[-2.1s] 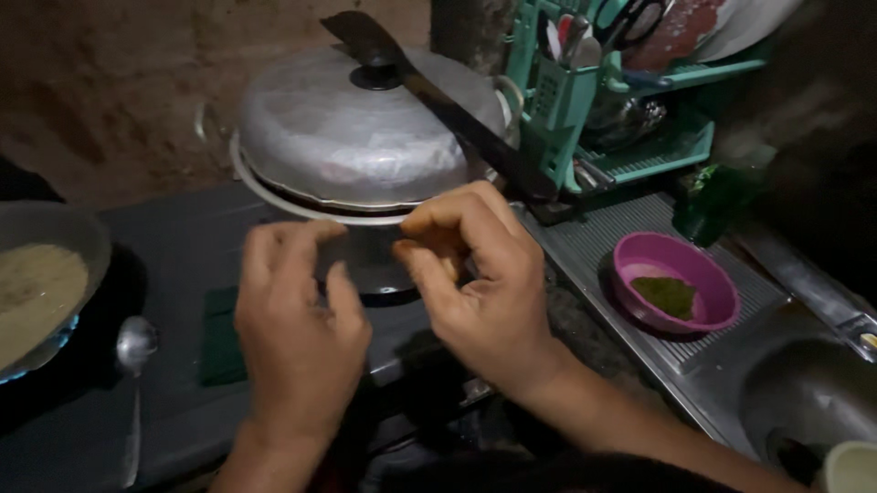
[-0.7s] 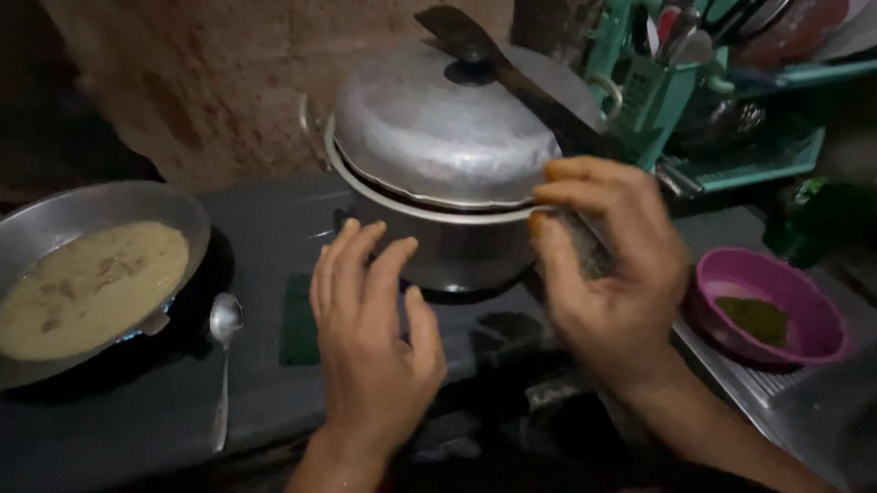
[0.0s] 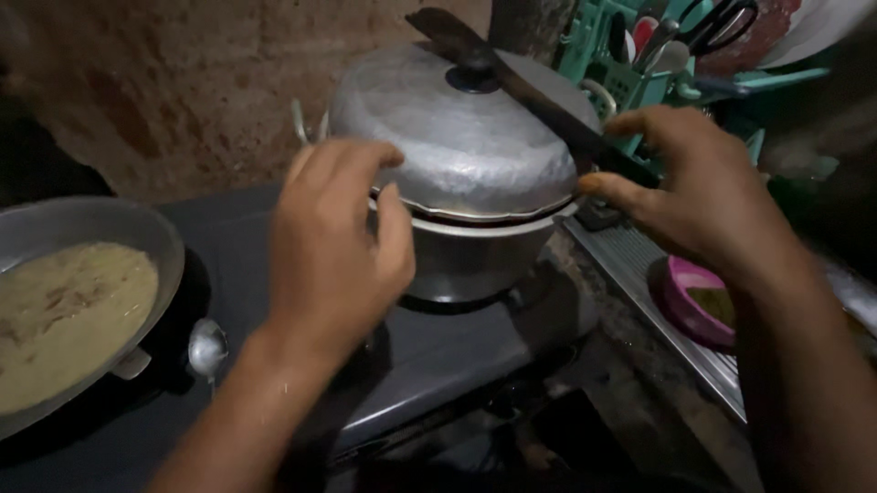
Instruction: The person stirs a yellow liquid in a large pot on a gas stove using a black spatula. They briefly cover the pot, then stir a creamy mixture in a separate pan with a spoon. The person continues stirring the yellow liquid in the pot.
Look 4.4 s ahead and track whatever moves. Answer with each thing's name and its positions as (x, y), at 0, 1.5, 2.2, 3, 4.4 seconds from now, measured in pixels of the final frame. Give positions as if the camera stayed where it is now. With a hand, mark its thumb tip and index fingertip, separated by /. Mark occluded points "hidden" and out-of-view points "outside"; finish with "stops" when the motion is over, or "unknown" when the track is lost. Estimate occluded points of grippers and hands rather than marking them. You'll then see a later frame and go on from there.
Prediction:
aluminum pot lid with black knob: (459, 126) outside (245, 160) (265, 198) (296, 202)
black spatula: (528, 96) (704, 21) (617, 95) (530, 159) (506, 163)
left hand: (387, 189)/(395, 158) outside (175, 162)/(172, 159) (204, 206)/(202, 203) (232, 204)/(231, 197)
right hand: (589, 195)/(620, 134) (735, 73)/(715, 56) (718, 92)/(687, 65) (582, 150)/(573, 131) (540, 139)/(538, 129)

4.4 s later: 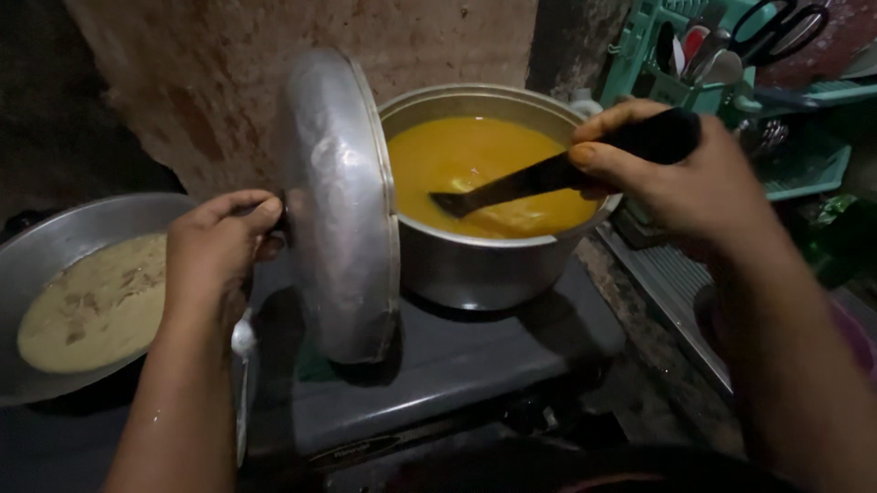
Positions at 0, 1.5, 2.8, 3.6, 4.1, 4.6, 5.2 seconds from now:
aluminum pot lid with black knob: (337, 205) (350, 210) (352, 216) (356, 214) (355, 212) (329, 209) (330, 209)
black spatula: (545, 177) (576, 186) (625, 170) (528, 190) (531, 168) (632, 165) (530, 184)
left hand: (277, 204)/(277, 198) (286, 201)/(283, 195) (292, 208)/(285, 203) (296, 204)/(288, 199) (292, 204)/(285, 199) (269, 208)/(262, 202) (268, 207)/(261, 203)
right hand: (581, 155)/(581, 143) (619, 144)/(626, 141) (656, 144)/(660, 133) (564, 166)/(565, 156) (554, 162)/(562, 146) (665, 142)/(669, 134) (562, 160)/(562, 153)

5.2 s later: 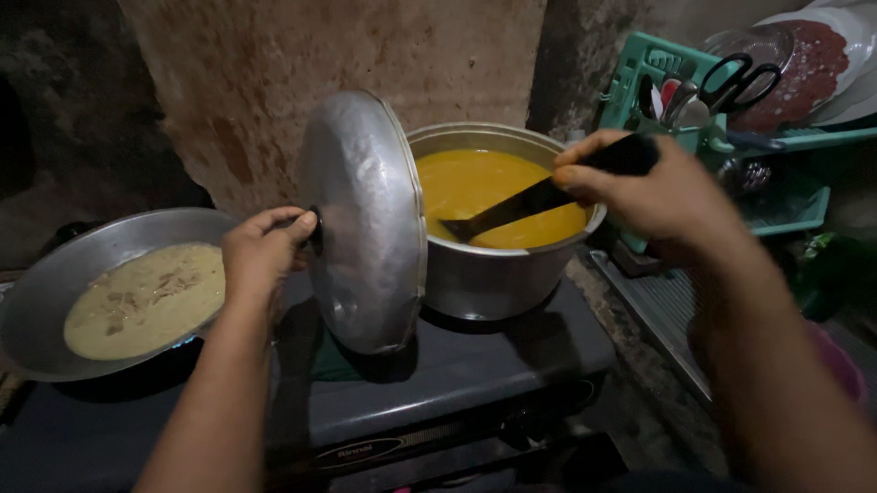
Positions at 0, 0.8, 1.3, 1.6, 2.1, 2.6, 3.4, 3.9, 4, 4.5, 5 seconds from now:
aluminum pot lid with black knob: (363, 222) (366, 224) (373, 223) (380, 222) (380, 229) (376, 226) stops
black spatula: (534, 200) (601, 186) (623, 195) (563, 202) (512, 197) (589, 198) (510, 209) (555, 198) (571, 202) (603, 203) (511, 203)
left hand: (313, 217)/(306, 214) (313, 218)/(308, 215) (322, 215)/(315, 213) stops
right hand: (561, 180)/(561, 176) (624, 179)/(627, 170) (653, 162)/(655, 166) (597, 173)/(597, 177) (530, 193)/(534, 177) (602, 193)/(611, 179) (535, 198)/(539, 186) (560, 200)/(567, 181) (581, 198)/(588, 184) (633, 163)/(634, 165) (533, 190)/(536, 177)

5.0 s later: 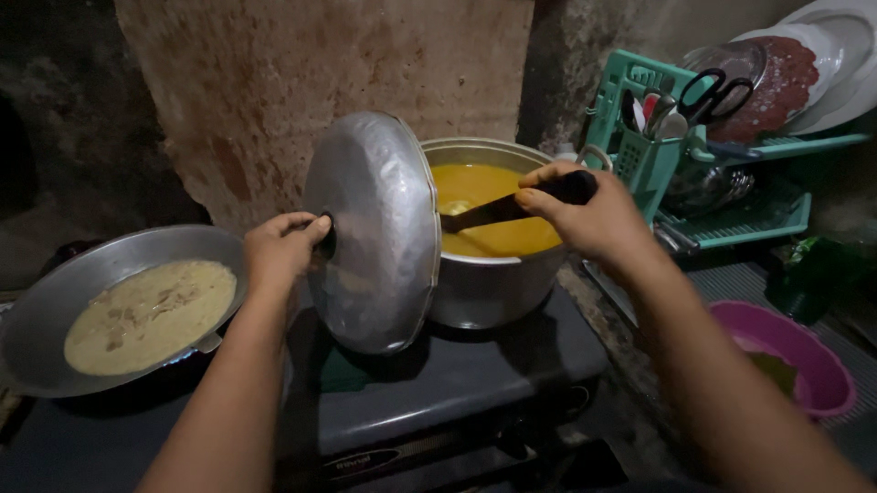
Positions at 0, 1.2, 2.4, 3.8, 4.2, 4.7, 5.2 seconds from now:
aluminum pot lid with black knob: (373, 233) (375, 234) (370, 234) (353, 231) stops
black spatula: (502, 210) (544, 214) (596, 210) (603, 208) (552, 219) (493, 204) (565, 197)
left hand: (327, 221)/(319, 222) (331, 222)/(322, 223) (326, 225)/(318, 225) (308, 227)/(301, 227) stops
right hand: (522, 197)/(524, 185) (573, 187)/(577, 190) (617, 188)/(627, 187) (627, 188)/(628, 183) (577, 193)/(581, 194) (513, 193)/(516, 181) (580, 188)/(587, 177)

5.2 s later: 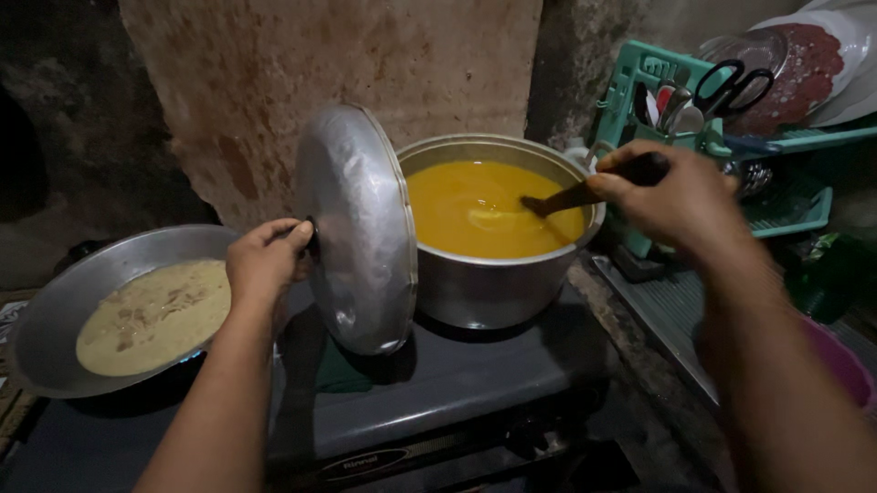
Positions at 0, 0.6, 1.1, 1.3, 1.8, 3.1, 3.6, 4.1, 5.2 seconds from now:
black spatula: (578, 194) (564, 214) (505, 204) (532, 200) (611, 200) (585, 198) (579, 215) (500, 210) (607, 204)
right hand: (594, 185)/(601, 174) (592, 188)/(594, 190) (525, 198)/(529, 183) (549, 194)/(556, 178) (634, 181)/(639, 170) (606, 189)/(609, 179) (610, 191)/(612, 188) (520, 197)/(524, 185) (631, 175)/(638, 173)

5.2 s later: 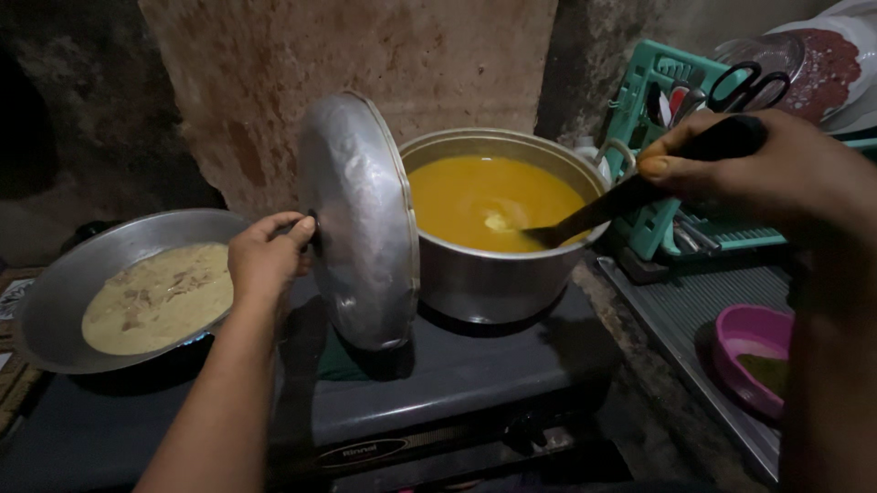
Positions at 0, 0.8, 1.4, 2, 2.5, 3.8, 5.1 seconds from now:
black spatula: (619, 200) (524, 194) (614, 199) (513, 213) (552, 193) (518, 201) (503, 210)
right hand: (646, 171)/(653, 170) (545, 187)/(550, 173) (635, 177)/(637, 171) (538, 205)/(540, 191) (572, 192)/(579, 177) (539, 203)/(546, 188) (521, 202)/(531, 187)

